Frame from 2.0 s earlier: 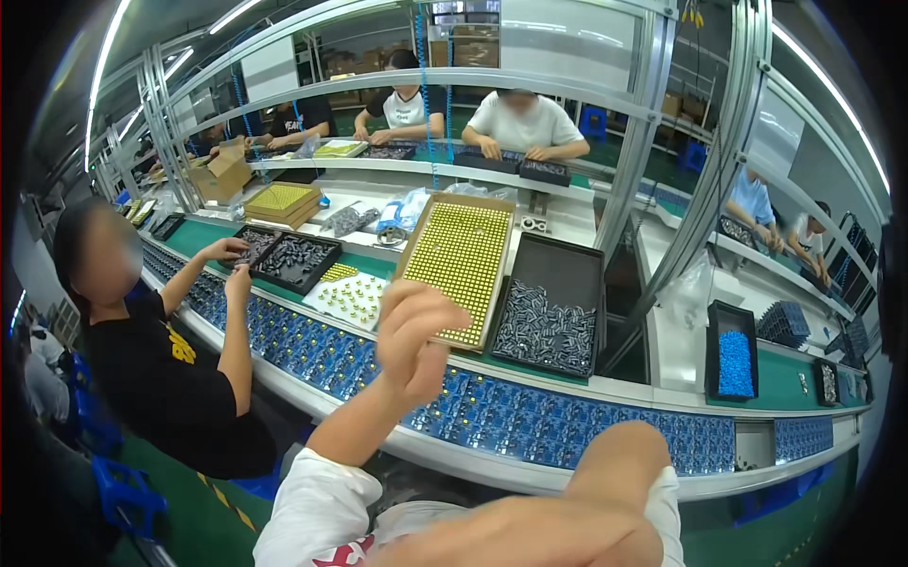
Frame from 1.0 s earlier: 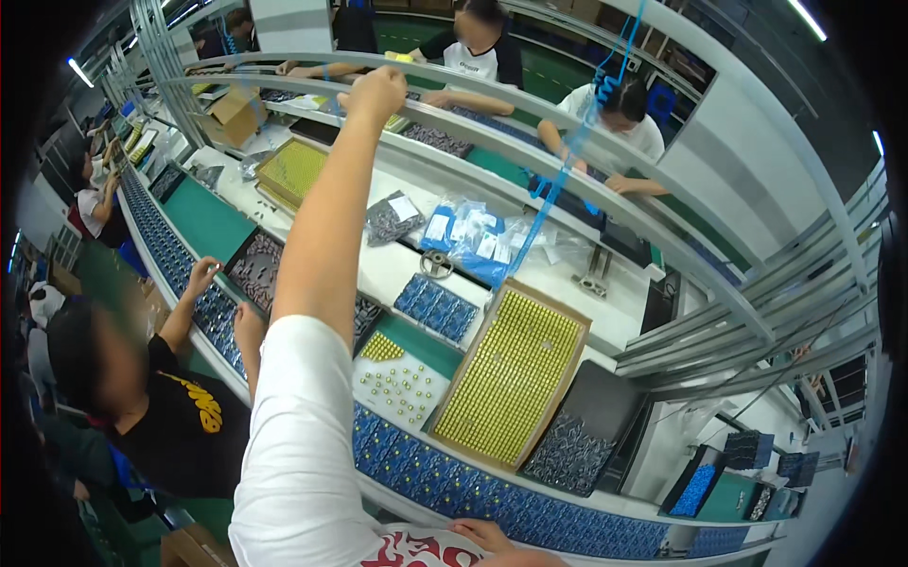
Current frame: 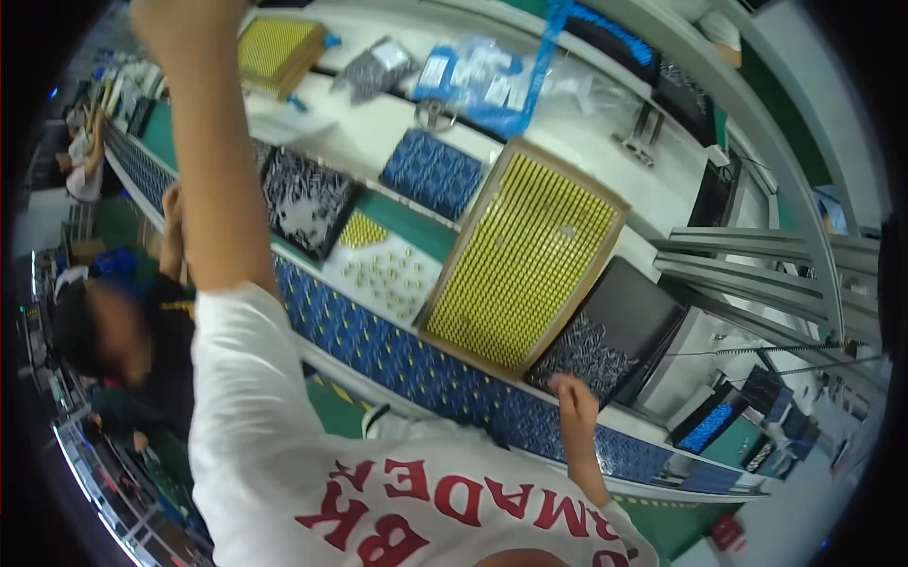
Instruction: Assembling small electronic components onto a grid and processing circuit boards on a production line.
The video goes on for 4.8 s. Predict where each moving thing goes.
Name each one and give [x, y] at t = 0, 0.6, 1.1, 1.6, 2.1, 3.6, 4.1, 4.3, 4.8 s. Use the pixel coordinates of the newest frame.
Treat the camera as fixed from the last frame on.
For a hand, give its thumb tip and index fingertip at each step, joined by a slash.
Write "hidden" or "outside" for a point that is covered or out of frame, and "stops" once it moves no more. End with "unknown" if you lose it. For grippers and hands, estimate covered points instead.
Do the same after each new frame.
foam sheet of yellow components: [522, 262] [522, 262] [522, 262] [522, 262] [522, 262] [531, 289] stops
yellow utility knife: hidden [573, 295] [604, 254] [588, 185] [569, 172] [601, 157] [604, 158] [599, 157] [599, 168]
left hand: outside [501, 314]/[496, 278] [513, 318]/[502, 272] [509, 315]/[497, 270] [504, 309]/[491, 265] [596, 234]/[584, 180] [600, 226]/[584, 188] stops
right hand: [561, 388]/[558, 380] [564, 309]/[558, 301] [578, 237]/[574, 235] [580, 184]/[585, 174] [570, 178]/[580, 173] [586, 174]/[578, 187] [586, 172]/[572, 182] [585, 171]/[571, 181] [586, 181]/[581, 192]

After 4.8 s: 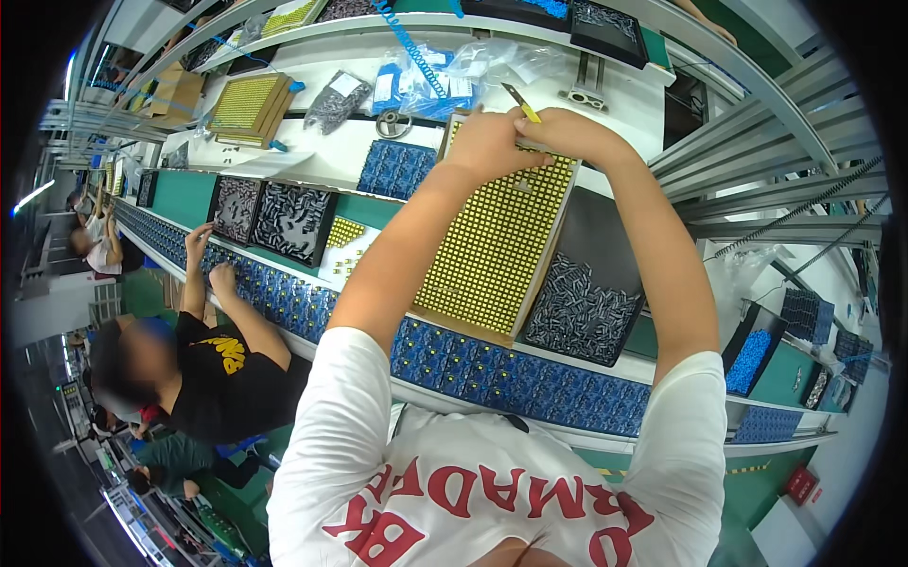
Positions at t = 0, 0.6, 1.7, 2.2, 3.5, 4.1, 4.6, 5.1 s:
yellow utility knife: [526, 109] [625, 200] [556, 231] [551, 233] [561, 236] [564, 243] stops
left hand: [550, 162]/[524, 128] [543, 160]/[516, 150] [511, 147]/[486, 132] [523, 162]/[488, 144] [544, 145]/[515, 131] [527, 146]/[520, 129] [438, 224]/[437, 208] [430, 219]/[430, 203]
right hand: [514, 123]/[523, 139] [607, 196]/[595, 208] [552, 228]/[529, 224] [545, 231]/[521, 231] [555, 228]/[538, 229] [565, 234]/[548, 236] stops

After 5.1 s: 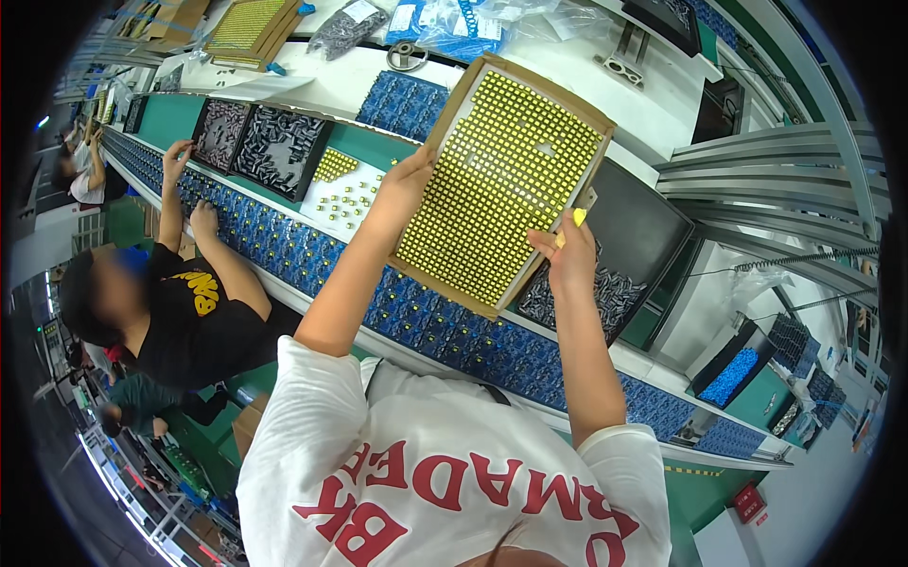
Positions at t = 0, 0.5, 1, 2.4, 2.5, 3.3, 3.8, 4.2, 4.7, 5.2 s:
foam sheet of yellow components: [504, 189] [502, 189] [503, 190] [501, 194] [502, 195] [498, 194] [488, 191] [478, 191] [468, 190] [467, 193]
yellow utility knife: [576, 220] [577, 218] [578, 217] [583, 215] [585, 213] [590, 216] [576, 219] [482, 222] [466, 217] [465, 212]
left hand: [429, 165]/[430, 146] [424, 159]/[434, 145] [427, 152]/[438, 144] [424, 180]/[436, 173] [419, 188]/[436, 173] [421, 218]/[442, 183] [432, 217]/[445, 201] [435, 222]/[451, 203] stops
right hand: [569, 207]/[557, 208] [569, 207]/[557, 208] [569, 205]/[557, 207] [577, 206]/[568, 213] [578, 206]/[567, 211] [581, 206]/[571, 210] [566, 215]/[560, 211] [484, 221]/[467, 226] [475, 207]/[457, 225] [463, 218]/[468, 208]

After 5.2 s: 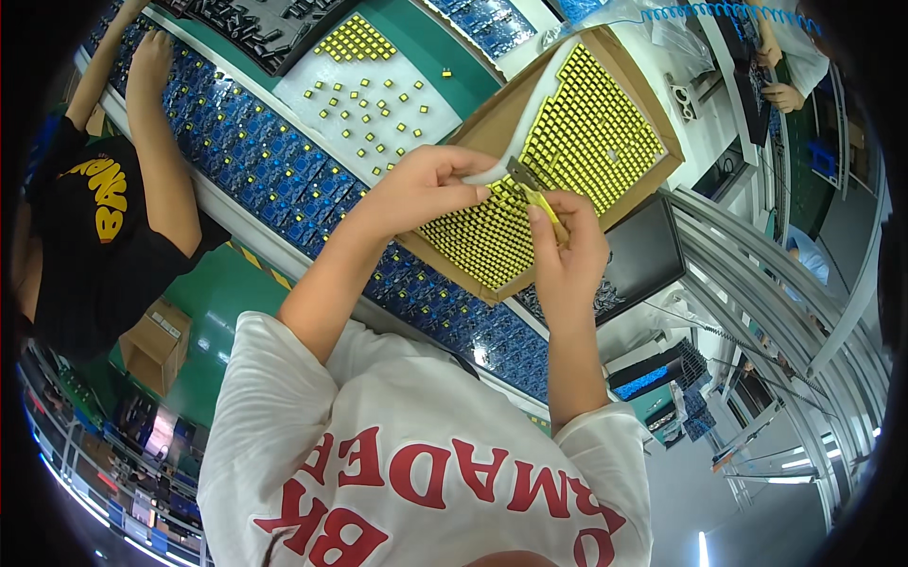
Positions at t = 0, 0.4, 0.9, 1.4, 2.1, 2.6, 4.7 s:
yellow utility knife: [538, 200] [534, 195] [537, 204] [525, 184] [520, 184] [523, 184] [532, 194]
left hand: [485, 195]/[503, 170] [492, 189]/[497, 171] [492, 184]/[498, 171] [490, 185]/[497, 177] [494, 189]/[493, 184] [492, 189]/[492, 184] [479, 183]/[482, 176]

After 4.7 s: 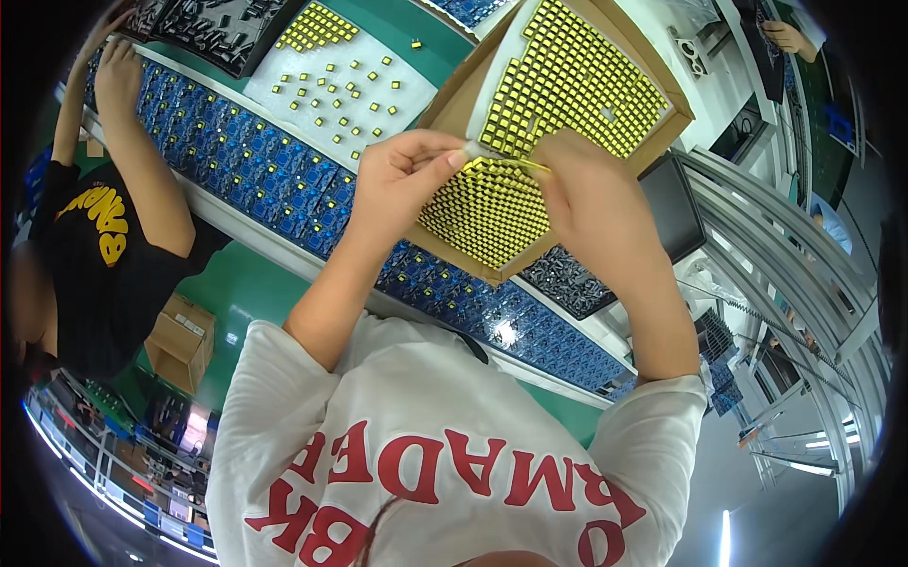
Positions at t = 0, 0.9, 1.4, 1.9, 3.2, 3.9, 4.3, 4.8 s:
left hand: [463, 155]/[468, 148] [453, 155]/[458, 144] [448, 152]/[452, 142] [446, 158]/[449, 147] [448, 140]/[449, 117] [478, 167]/[497, 147] [475, 165]/[499, 146] [475, 159]/[501, 134]
right hand: [547, 175]/[548, 167] [539, 171]/[538, 164] [541, 173]/[539, 166] [534, 165]/[531, 153] [534, 167]/[535, 162] [529, 170]/[532, 170] stops

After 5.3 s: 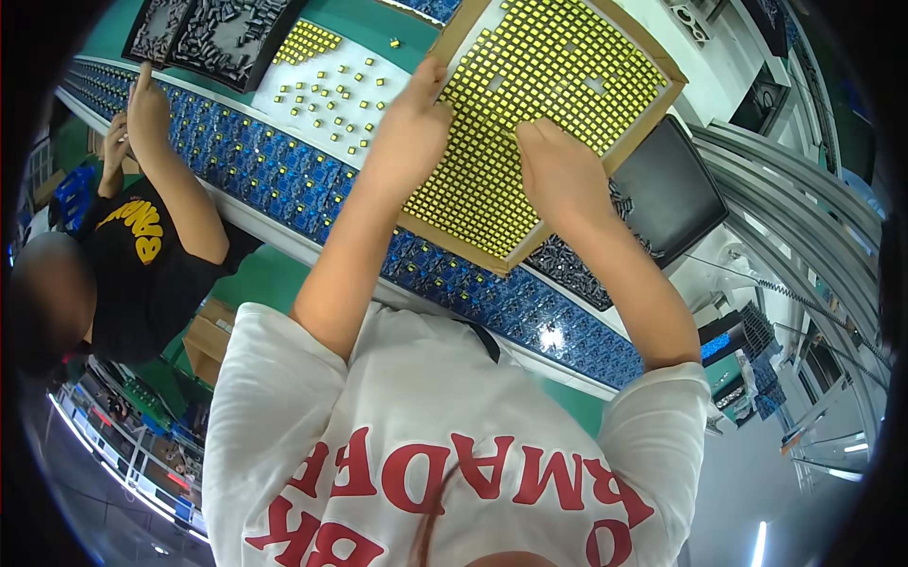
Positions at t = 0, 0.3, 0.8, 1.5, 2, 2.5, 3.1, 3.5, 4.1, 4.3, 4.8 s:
small yellow component: hidden hidden hidden hidden [434, 102] [300, 85] [307, 70] [318, 72] hidden hidden hidden
left hand: [440, 99]/[447, 65] [434, 80]/[446, 62] [441, 96]/[428, 86] [442, 88]/[437, 77] [436, 104]/[432, 94] [308, 84]/[304, 81] [307, 77]/[310, 66] [312, 74]/[314, 69] [435, 106]/[432, 72] [422, 90]/[423, 67] [422, 74]/[437, 66]

